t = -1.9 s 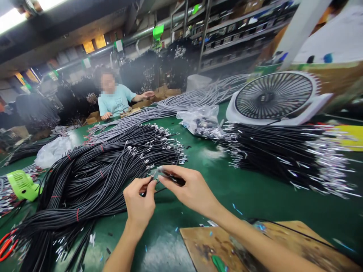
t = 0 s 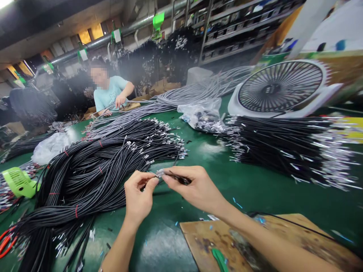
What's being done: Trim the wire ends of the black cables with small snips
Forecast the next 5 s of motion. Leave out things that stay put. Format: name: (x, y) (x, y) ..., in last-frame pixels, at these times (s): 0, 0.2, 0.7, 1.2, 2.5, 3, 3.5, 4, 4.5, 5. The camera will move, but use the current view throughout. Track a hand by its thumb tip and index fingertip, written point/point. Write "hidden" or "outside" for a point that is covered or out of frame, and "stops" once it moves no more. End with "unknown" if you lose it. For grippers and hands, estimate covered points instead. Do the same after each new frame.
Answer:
small black snips: (179, 178) (177, 177) (173, 180) (177, 174) (175, 177) (182, 171) (179, 177) (180, 173) (182, 184) (183, 184)
left hand: (157, 177)/(159, 180) (162, 180)/(164, 197) (155, 175)/(161, 188) (152, 175)/(157, 187) (162, 180)/(165, 187) (156, 182)/(156, 190) (152, 180)/(155, 188) (148, 179)/(153, 188) (149, 181)/(153, 187) (148, 178)/(154, 190)
right hand: (165, 174)/(158, 180) (165, 174)/(158, 183) (168, 174)/(160, 179) (163, 167)/(166, 178) (168, 176)/(166, 180) (163, 173)/(176, 184) (164, 171)/(166, 182) (167, 172)/(156, 168) (162, 175)/(158, 187) (164, 174)/(155, 180)

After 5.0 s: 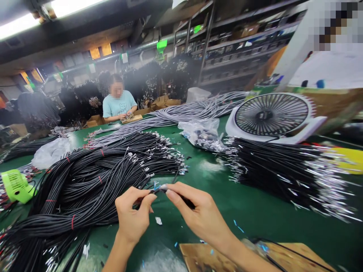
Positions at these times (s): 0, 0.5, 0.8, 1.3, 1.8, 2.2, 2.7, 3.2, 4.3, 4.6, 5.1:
small black snips: (184, 200) (181, 194) (182, 190) (181, 197) (182, 199) (185, 196) (176, 185) (223, 159) (185, 190) (181, 192) (182, 197)
left hand: (150, 191)/(156, 204) (156, 195)/(158, 201) (157, 195)/(159, 201) (148, 190)/(149, 199) (144, 191)/(151, 205) (150, 191)/(157, 200) (161, 194)/(161, 199) (159, 193)/(158, 214) (157, 195)/(156, 208) (157, 195)/(154, 202) (156, 194)/(153, 200)
right hand: (166, 189)/(157, 194) (164, 188)/(164, 194) (164, 184)/(168, 195) (163, 189)/(154, 193) (162, 190)/(155, 195) (166, 186)/(161, 193) (162, 184)/(165, 195) (191, 163)/(190, 172) (168, 182)/(173, 194) (164, 187)/(167, 199) (166, 190)/(166, 200)

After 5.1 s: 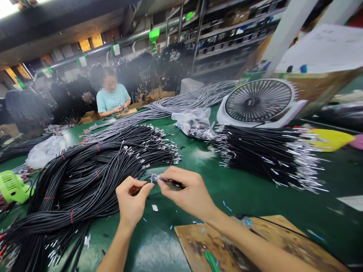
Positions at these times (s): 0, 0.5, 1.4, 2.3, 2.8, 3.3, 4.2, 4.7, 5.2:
small black snips: (174, 184) (178, 176) (170, 197) (173, 186) (173, 187) (174, 185) (173, 188) (173, 172) (174, 174)
left hand: (150, 183)/(148, 189) (153, 186)/(156, 192) (146, 183)/(151, 190) (145, 181)/(144, 189) (146, 182)/(145, 191) (146, 183)/(145, 187) (145, 182)/(148, 187) (152, 183)/(153, 192) (150, 181)/(155, 192)
right hand: (160, 179)/(160, 188) (163, 176)/(169, 188) (161, 185)/(157, 194) (157, 180)/(148, 180) (154, 179)/(149, 187) (156, 176)/(148, 181) (153, 182)/(155, 189) (155, 179)/(161, 186) (156, 176)/(165, 180)

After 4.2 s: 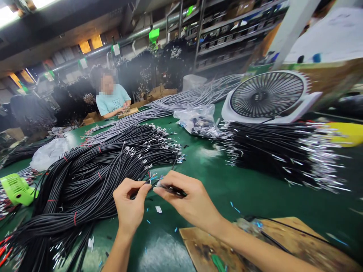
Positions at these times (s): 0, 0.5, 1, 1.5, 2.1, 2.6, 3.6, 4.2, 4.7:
small black snips: (176, 190) (176, 173) (177, 176) (191, 162) (179, 180) (181, 184) (179, 181) (178, 170) (173, 172)
black cable: (141, 188) (148, 188) (148, 187) (148, 191) (147, 188) (146, 189) (146, 188) (145, 186) (145, 179)
left hand: (148, 184)/(150, 189) (154, 185)/(156, 194) (152, 183)/(158, 194) (152, 185)/(157, 202) (149, 183)/(156, 199) (152, 185)/(156, 192) (153, 184)/(159, 194) (156, 183)/(156, 190) (147, 179)/(149, 177)
right hand: (156, 185)/(158, 192) (157, 181)/(164, 188) (158, 178)/(168, 182) (174, 160)/(180, 168) (162, 177)/(165, 186) (165, 179)/(166, 189) (158, 182)/(156, 170) (158, 176)/(156, 170) (166, 172)/(156, 167)

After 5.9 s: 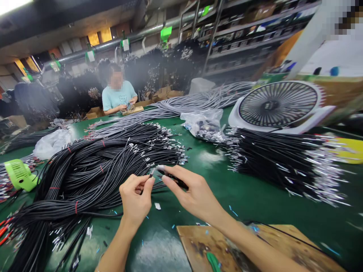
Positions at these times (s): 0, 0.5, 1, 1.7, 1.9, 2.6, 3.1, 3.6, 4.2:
small black snips: (177, 181) (182, 185) (182, 187) (184, 183) (181, 182) (181, 184) (182, 180) (182, 182) (181, 168)
black cable: (144, 182) (145, 185) (145, 185) (151, 187) (153, 189) (153, 187) (153, 186) (151, 189) (151, 189)
left hand: (151, 178)/(155, 180) (151, 179)/(152, 180) (150, 179)/(156, 182) (160, 183)/(163, 189) (160, 185)/(164, 204) (159, 184)/(163, 197) (160, 182)/(162, 194) (160, 183)/(161, 185) (160, 187)/(159, 193)
right hand: (164, 176)/(155, 169) (164, 175)/(154, 180) (165, 178)/(156, 179) (169, 180)/(167, 189) (168, 181)/(170, 196) (169, 180)/(162, 184) (167, 174)/(163, 173) (168, 177)/(166, 184) (167, 175)/(167, 182)

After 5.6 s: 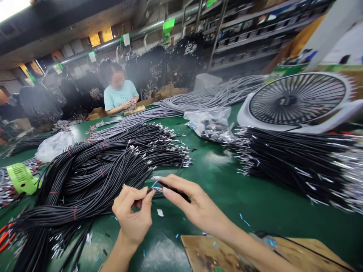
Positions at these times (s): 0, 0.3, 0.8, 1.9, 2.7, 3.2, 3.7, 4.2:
small black snips: (177, 192) (181, 195) (182, 194) (184, 194) (184, 185) (182, 179) (199, 168) (185, 181)
black cable: (143, 197) (145, 197) (144, 193) (146, 196) (151, 198) (153, 195) (150, 195) (153, 196)
left hand: (146, 189)/(150, 196) (147, 188)/(152, 200) (151, 190)/(153, 194) (152, 190)/(156, 190) (159, 193)/(162, 196) (159, 190)/(164, 196) (157, 190)/(162, 197) (160, 191)/(163, 197)
right hand: (162, 187)/(151, 185) (161, 189)/(150, 192) (164, 187)/(154, 188) (166, 187)/(155, 188) (165, 182)/(172, 189) (163, 182)/(171, 185) (184, 160)/(183, 170) (166, 182)/(173, 189)

